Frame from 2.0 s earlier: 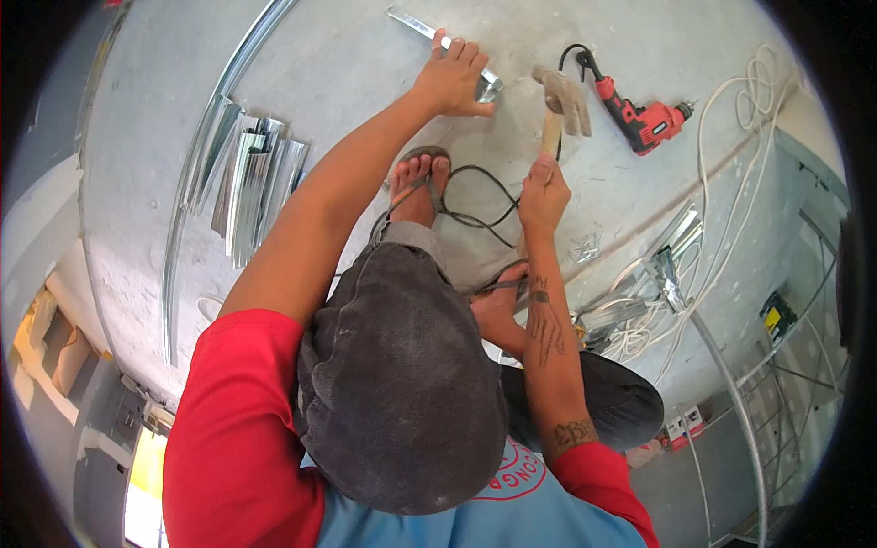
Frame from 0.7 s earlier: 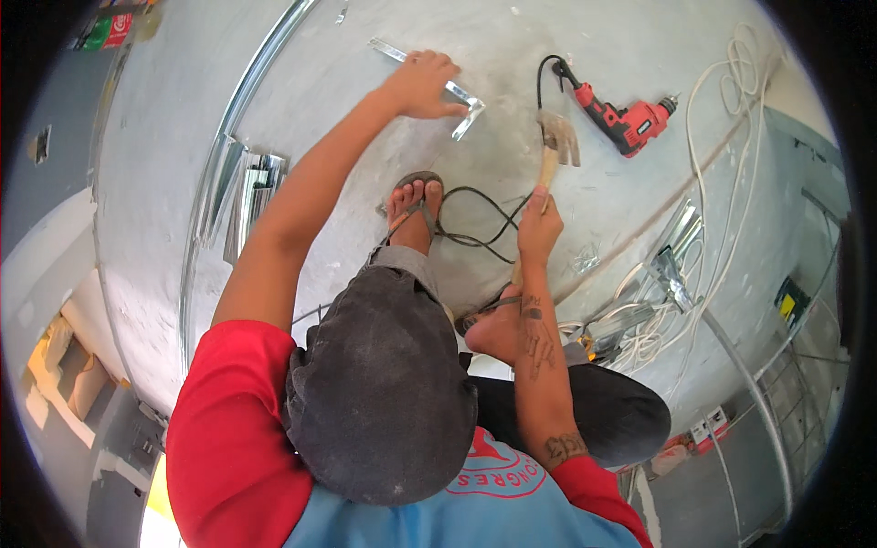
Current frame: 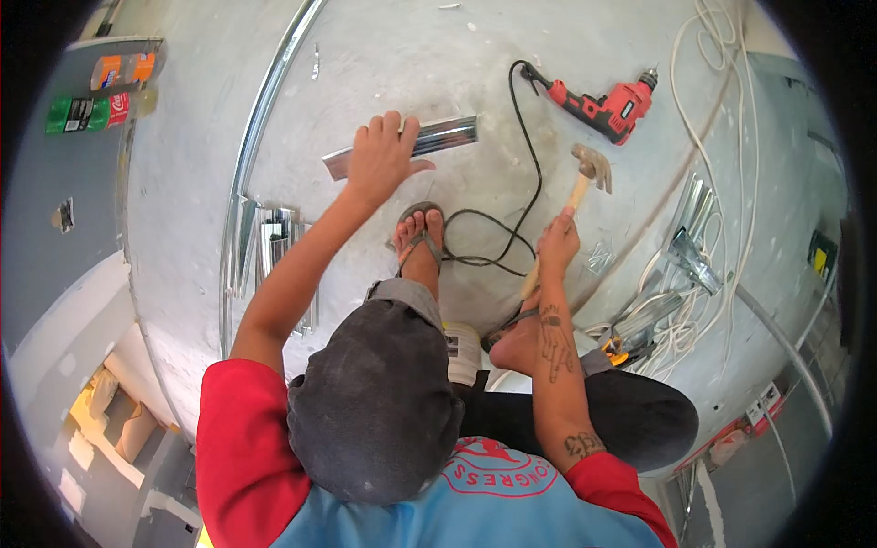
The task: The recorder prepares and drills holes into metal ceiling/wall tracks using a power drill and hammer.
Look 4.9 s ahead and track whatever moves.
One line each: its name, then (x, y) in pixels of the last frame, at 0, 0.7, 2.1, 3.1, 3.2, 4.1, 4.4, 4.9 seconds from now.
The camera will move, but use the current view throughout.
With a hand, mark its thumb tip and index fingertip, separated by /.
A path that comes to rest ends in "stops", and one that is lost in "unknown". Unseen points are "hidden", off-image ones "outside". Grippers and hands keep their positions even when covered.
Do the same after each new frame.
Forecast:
L-shaped metal track piece: (418, 142) (446, 144) (445, 117) (404, 160) stops
wooden-handled claw hammer: (573, 203) (507, 201) (564, 237) stops
red corded power drill: (614, 110) (614, 110) (619, 107) (593, 174) (590, 175) (539, 151) (528, 149) (514, 141)
left hand: (428, 155)/(413, 123) (454, 148)/(443, 132) (455, 136)/(448, 91) (454, 91)/(432, 107) (457, 91)/(439, 115) (466, 94)/(452, 123) (467, 91)/(457, 118) (465, 90)/(459, 116)
right hand: (572, 207)/(554, 224) (509, 196)/(498, 221) (616, 98)/(588, 94) (607, 205)/(608, 193) (601, 206)/(605, 194) (551, 184)/(573, 173) (542, 181)/(566, 168) (531, 172)/(556, 156)

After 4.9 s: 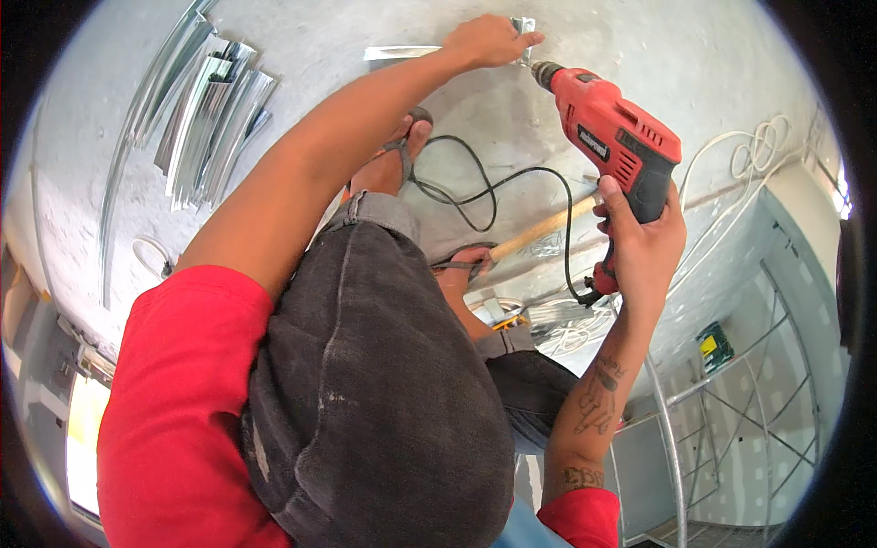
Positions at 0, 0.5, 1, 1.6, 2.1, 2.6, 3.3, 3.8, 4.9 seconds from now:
L-shaped metal track piece: (425, 52) (427, 52) (428, 54) (428, 53) (427, 53) (430, 53) (430, 54) (431, 56) (451, 31)
red corded power drill: (614, 140) (621, 126) (620, 114) (615, 108) (616, 106) (613, 111) (602, 104) (599, 99) (604, 142)
left hand: (543, 35)/(507, 48) (542, 37)/(507, 48) (542, 34)/(509, 46) (542, 32)/(510, 44) (543, 33)/(510, 46) (545, 34)/(512, 46) (545, 34)/(517, 46) (545, 34)/(516, 45) (496, 8)/(463, 24)
right hand: (606, 175)/(625, 173) (624, 146)/(654, 123) (608, 135)/(634, 127) (609, 134)/(637, 118) (609, 136)/(638, 107) (611, 149)/(634, 95) (617, 150)/(623, 76) (614, 144)/(619, 74) (605, 157)/(593, 131)

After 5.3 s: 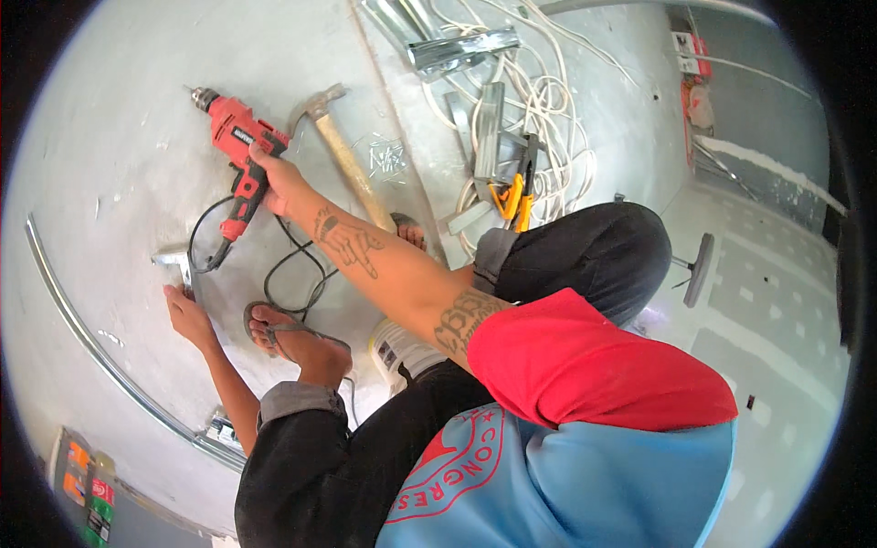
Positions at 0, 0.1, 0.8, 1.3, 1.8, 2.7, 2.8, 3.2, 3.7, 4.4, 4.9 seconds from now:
L-shaped metal track piece: (185, 274) (182, 275) (188, 300) stops
yellow-handled rivet gun: (525, 181) (525, 181) (514, 168) (527, 177) (732, 230) (729, 221) (686, 213) (591, 341) (670, 470) (673, 477) (678, 478)
small silver rivet: hidden hidden hidden hidden hidden hidden hidden (220, 164) outside outside outside
left hand: (167, 285)/(178, 285) (171, 288)/(180, 290) (251, 210)/(245, 185) (346, 145)/(340, 141) (337, 131)/(327, 125) (343, 103)/(334, 98) (327, 98)/(317, 89) (192, 160)/(166, 144) unknown
right hand: (250, 146)/(241, 157) (247, 165)/(254, 172) (519, 161)/(528, 181) (527, 178)/(527, 180) (741, 227)/(737, 182) (709, 213)/(653, 123) (658, 204)/(601, 142) (579, 315)/(523, 244) (647, 393)/(590, 384) (657, 393)/(608, 388) (657, 394)/(610, 390)

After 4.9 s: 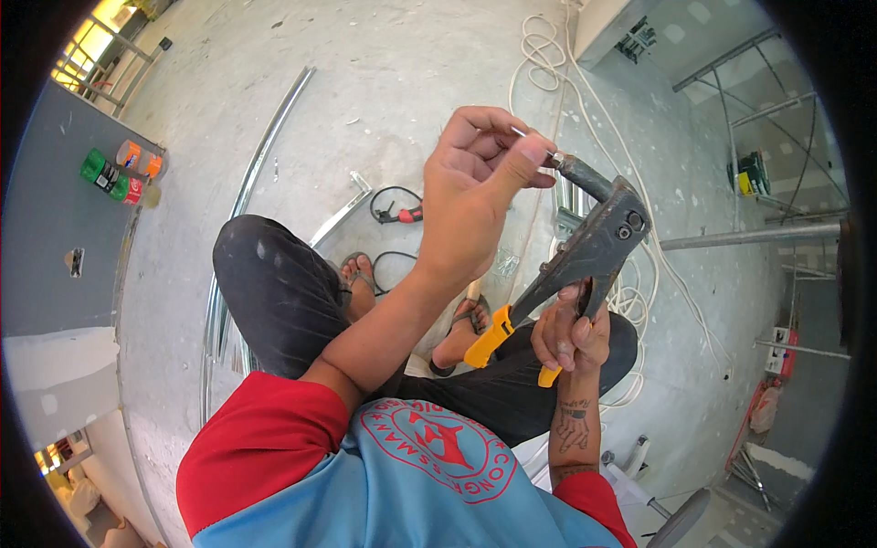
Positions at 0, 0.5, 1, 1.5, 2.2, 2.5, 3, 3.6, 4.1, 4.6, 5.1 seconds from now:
L-shaped metal track piece: (344, 211) (344, 211) (344, 211) (344, 211) (344, 211) (363, 198) (336, 231) (335, 230) (331, 227) (310, 201) (310, 201)
yellow-handled rivet gun: (581, 260) (615, 211) (588, 216) (573, 250) (476, 242) (416, 231) (395, 216) (398, 218) (400, 215) (399, 220) (386, 213)
left hand: (532, 136)/(519, 119) (546, 244)/(534, 225) (532, 196)/(520, 189) (213, 244)/(208, 206) (279, 170)/(279, 164) (356, 178)/(354, 201) (370, 180)/(370, 202) (371, 180)/(373, 202) (369, 175)/(367, 197) (348, 209)/(348, 215) (381, 229)/(408, 229)
right hand: (591, 325)/(558, 285) (633, 286)/(592, 273) (615, 230)/(581, 183) (622, 264)/(587, 189) (490, 216)/(471, 208) (414, 206)/(412, 217) (385, 200)/(395, 210) (379, 200)/(395, 204) (377, 203)/(395, 207) (378, 216)/(391, 218) (359, 207)/(379, 213)

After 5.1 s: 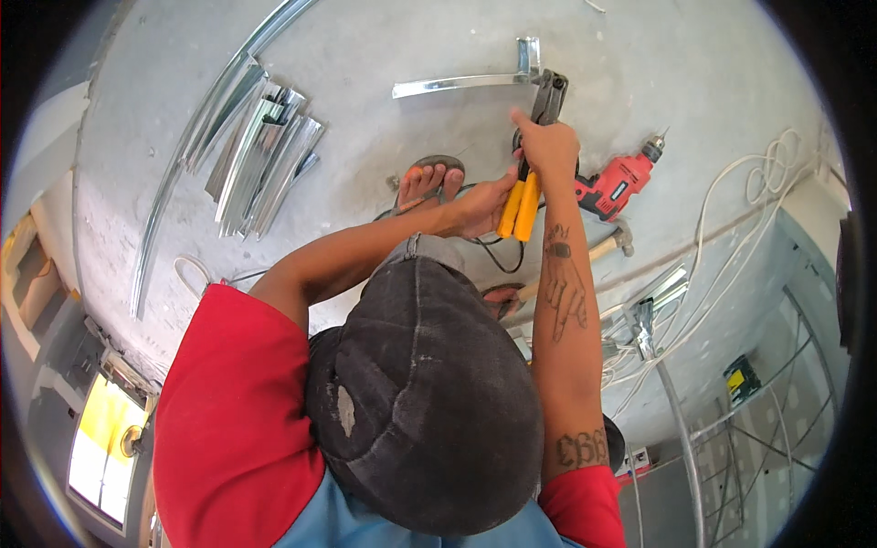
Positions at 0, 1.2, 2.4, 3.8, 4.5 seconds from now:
yellow-handled rivet gun: (537, 151) (538, 140) (533, 141) (529, 140) (522, 139)
left hand: (515, 163)/(540, 189) (516, 174)/(534, 190) (510, 161)/(531, 183) (498, 154)/(523, 176) (500, 174)/(513, 193)
right hand: (516, 112)/(528, 139) (520, 116)/(526, 152) (518, 140)/(557, 146) (506, 114)/(516, 142) (510, 132)/(545, 136)

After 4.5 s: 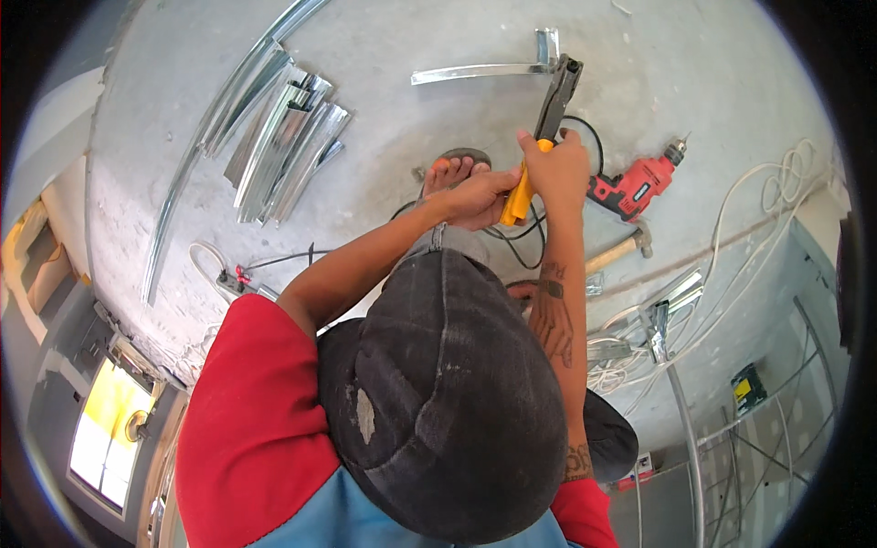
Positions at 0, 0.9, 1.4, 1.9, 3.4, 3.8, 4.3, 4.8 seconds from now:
L-shaped metal track piece: (493, 68) (493, 68) (493, 68) (511, 61) (478, 34) (478, 34) (478, 34) hidden
yellow-handled rivet gun: (545, 134) (542, 127) (557, 127) (572, 307) (667, 476) (648, 507) (665, 489) (657, 500)
left hand: (523, 169)/(536, 188) (522, 181)/(525, 178) (528, 173)/(527, 174) (491, 64)/(494, 43) (596, 262)/(604, 256) (599, 261)/(598, 255) (666, 291)/(670, 286) unknown
right hand: (533, 127)/(567, 132) (524, 109)/(530, 137) (541, 118)/(539, 133) (568, 308)/(564, 305) (652, 499)/(644, 485) outside/(641, 516) (649, 504)/(650, 474) (654, 511)/(653, 498)

